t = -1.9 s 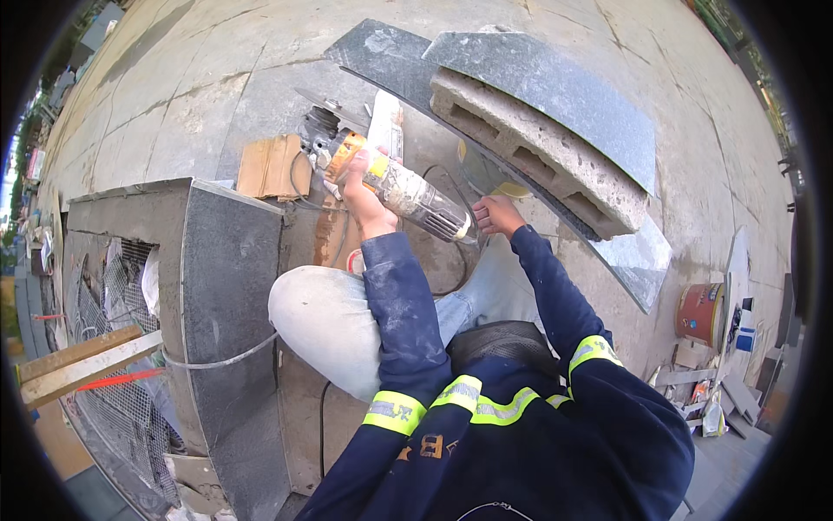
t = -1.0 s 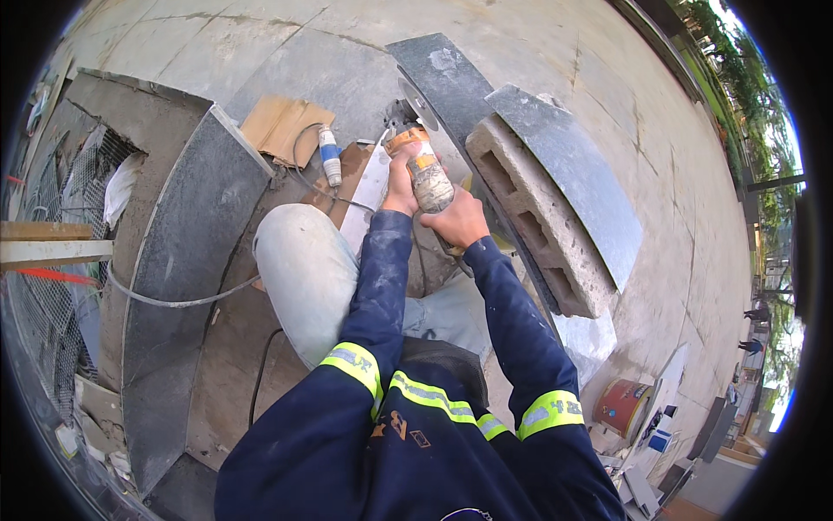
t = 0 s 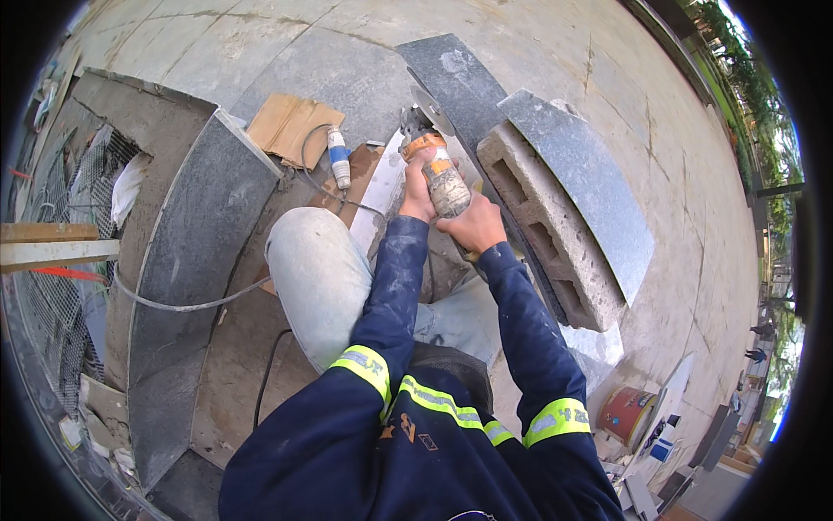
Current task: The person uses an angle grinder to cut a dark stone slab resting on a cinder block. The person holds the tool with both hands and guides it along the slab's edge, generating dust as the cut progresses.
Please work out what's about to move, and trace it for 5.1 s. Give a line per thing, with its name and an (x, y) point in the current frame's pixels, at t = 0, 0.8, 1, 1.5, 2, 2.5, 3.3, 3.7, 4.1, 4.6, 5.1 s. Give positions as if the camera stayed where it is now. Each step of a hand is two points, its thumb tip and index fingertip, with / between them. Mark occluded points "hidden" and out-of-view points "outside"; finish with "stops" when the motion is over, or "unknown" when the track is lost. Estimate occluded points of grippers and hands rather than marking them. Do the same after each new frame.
left hand: (429, 149)/(445, 152) (429, 134)/(440, 140) (429, 132)/(440, 138) (427, 139)/(444, 144) (432, 151)/(445, 155) (425, 145)/(444, 153) (422, 143)/(439, 151) (428, 153)/(447, 163) (424, 150)/(442, 160) (421, 131)/(438, 142) (421, 146)/(440, 157)
right hand: (441, 223)/(464, 206) (437, 209)/(457, 197) (438, 208)/(457, 196) (443, 220)/(458, 209) (446, 233)/(463, 221) (441, 226)/(459, 216) (435, 227)/(455, 216) (439, 240)/(464, 228) (437, 238)/(458, 226) (434, 215)/(450, 210) (433, 234)/(455, 224)

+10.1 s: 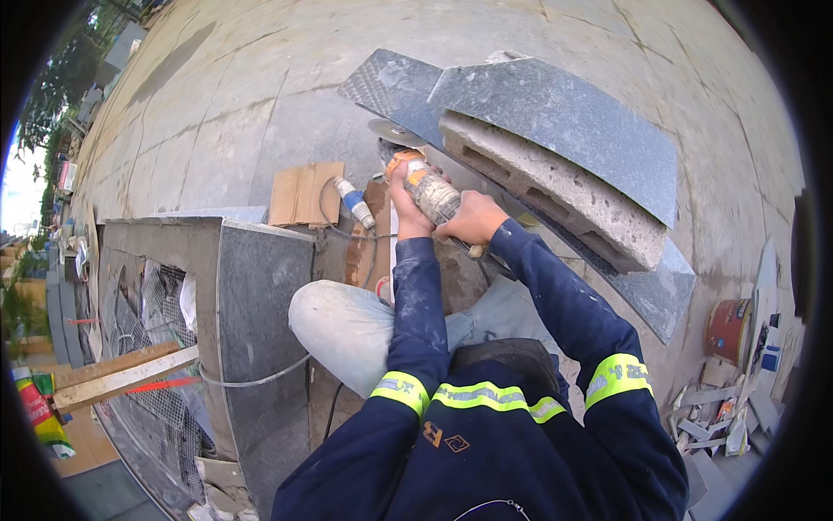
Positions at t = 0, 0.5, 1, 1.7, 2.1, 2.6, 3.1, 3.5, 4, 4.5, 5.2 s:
orange angle grinder: (419, 178) (430, 193) (430, 193) (417, 175) (421, 181) (432, 195) (425, 189) (418, 175) (422, 185) (431, 194) (421, 177)
left hand: (399, 163)/(424, 164) (411, 179)/(438, 179) (411, 179)/(439, 182) (397, 158)/(424, 161) (401, 166)/(426, 168) (413, 181)/(439, 183) (405, 174)/(433, 175) (399, 161)/(426, 162) (404, 170)/(430, 172) (413, 180)/(438, 180) (404, 163)/(427, 164)
right hand: (442, 236)/(464, 218) (453, 254)/(478, 230) (455, 255)/(478, 233) (437, 231)/(461, 216) (444, 243)/(466, 224) (455, 258)/(478, 236) (451, 250)/(472, 230) (441, 234)/(463, 219) (447, 246)/(470, 226) (457, 257)/(480, 236) (444, 237)/(466, 219)

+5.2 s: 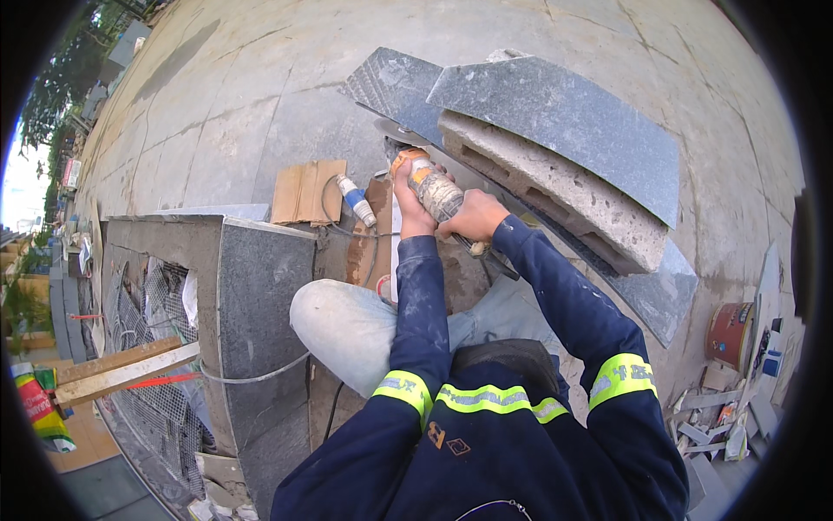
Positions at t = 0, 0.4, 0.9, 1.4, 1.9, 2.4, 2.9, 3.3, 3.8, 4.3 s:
orange angle grinder: (422, 176) (427, 183) (435, 196) (428, 187) (424, 177) (432, 191) (436, 196) (427, 183) (427, 186) (439, 200)
left hand: (405, 161)/(428, 162) (407, 168)/(432, 169) (416, 181)/(443, 182) (410, 173)/(440, 176) (407, 162)/(431, 165) (412, 177)/(440, 179) (417, 182)/(443, 182) (409, 168)/(433, 169) (409, 170)/(434, 171) (420, 184)/(446, 186)
right hand: (445, 236)/(467, 218) (448, 244)/(473, 225) (459, 258)/(483, 236) (454, 249)/(476, 229) (445, 238)/(468, 219) (455, 255)/(480, 234) (460, 260)/(483, 238) (448, 245)/(472, 225) (449, 248)/(473, 228) (463, 263)/(486, 241)

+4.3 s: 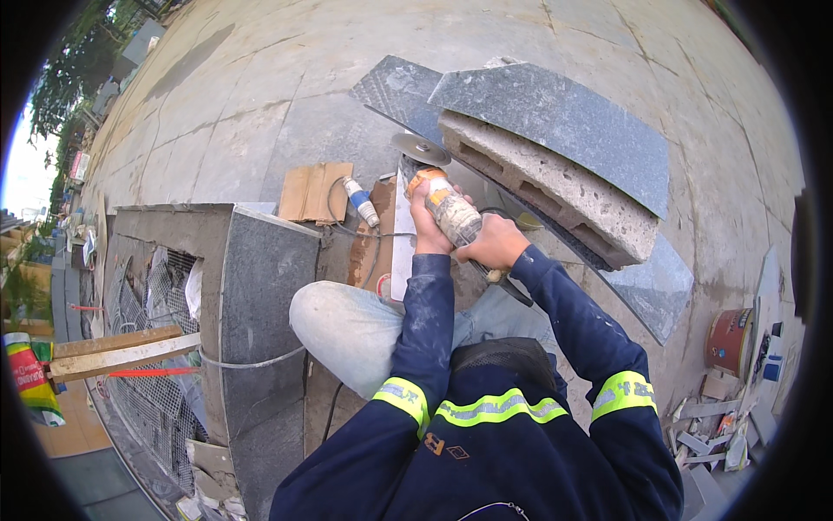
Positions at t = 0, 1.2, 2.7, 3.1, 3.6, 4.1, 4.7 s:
orange angle grinder: (440, 197) (432, 186) (432, 181) (436, 188) (446, 201) (437, 189) (442, 189)
left hand: (423, 182)/(447, 185) (416, 172)/(439, 175) (415, 165)/(438, 169) (417, 173)/(445, 178) (429, 187)/(453, 190) (419, 174)/(448, 179) (425, 172)/(449, 174)
right hand: (461, 256)/(484, 237) (451, 246)/(475, 228) (449, 238)/(472, 223) (455, 247)/(479, 230) (467, 263)/(491, 241) (458, 249)/(481, 231) (462, 245)/(485, 228)

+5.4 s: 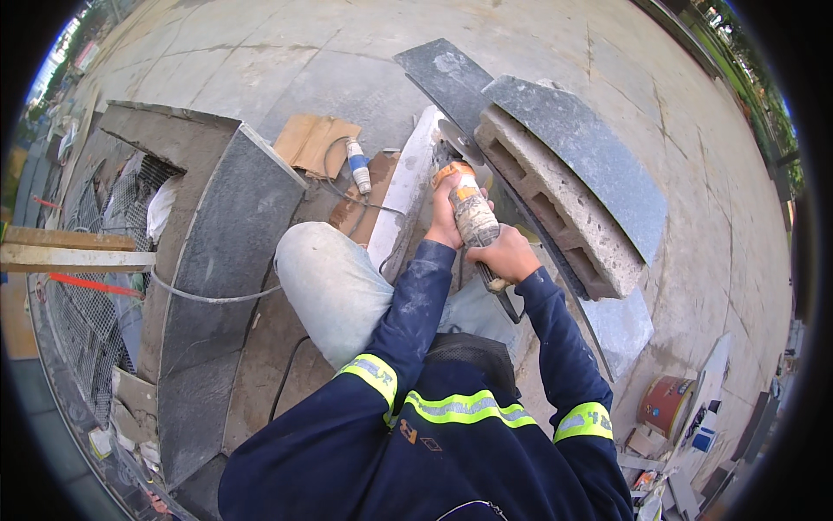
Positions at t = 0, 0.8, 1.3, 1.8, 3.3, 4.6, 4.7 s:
orange angle grinder: (466, 195) (456, 169) (463, 189) (468, 196) (453, 189) (455, 178) (456, 180)
left hand: (452, 173)/(472, 181) (444, 149)/(465, 159) (452, 168)/(471, 176) (456, 175)/(475, 182) (436, 165)/(460, 182) (442, 158)/(464, 171) (443, 159)/(465, 173)
right hand: (470, 255)/(490, 245) (462, 223)/(481, 220) (470, 248)/(489, 237) (475, 256)/(495, 244) (450, 248)/(472, 237) (459, 238)/(481, 230) (460, 240)/(482, 232)

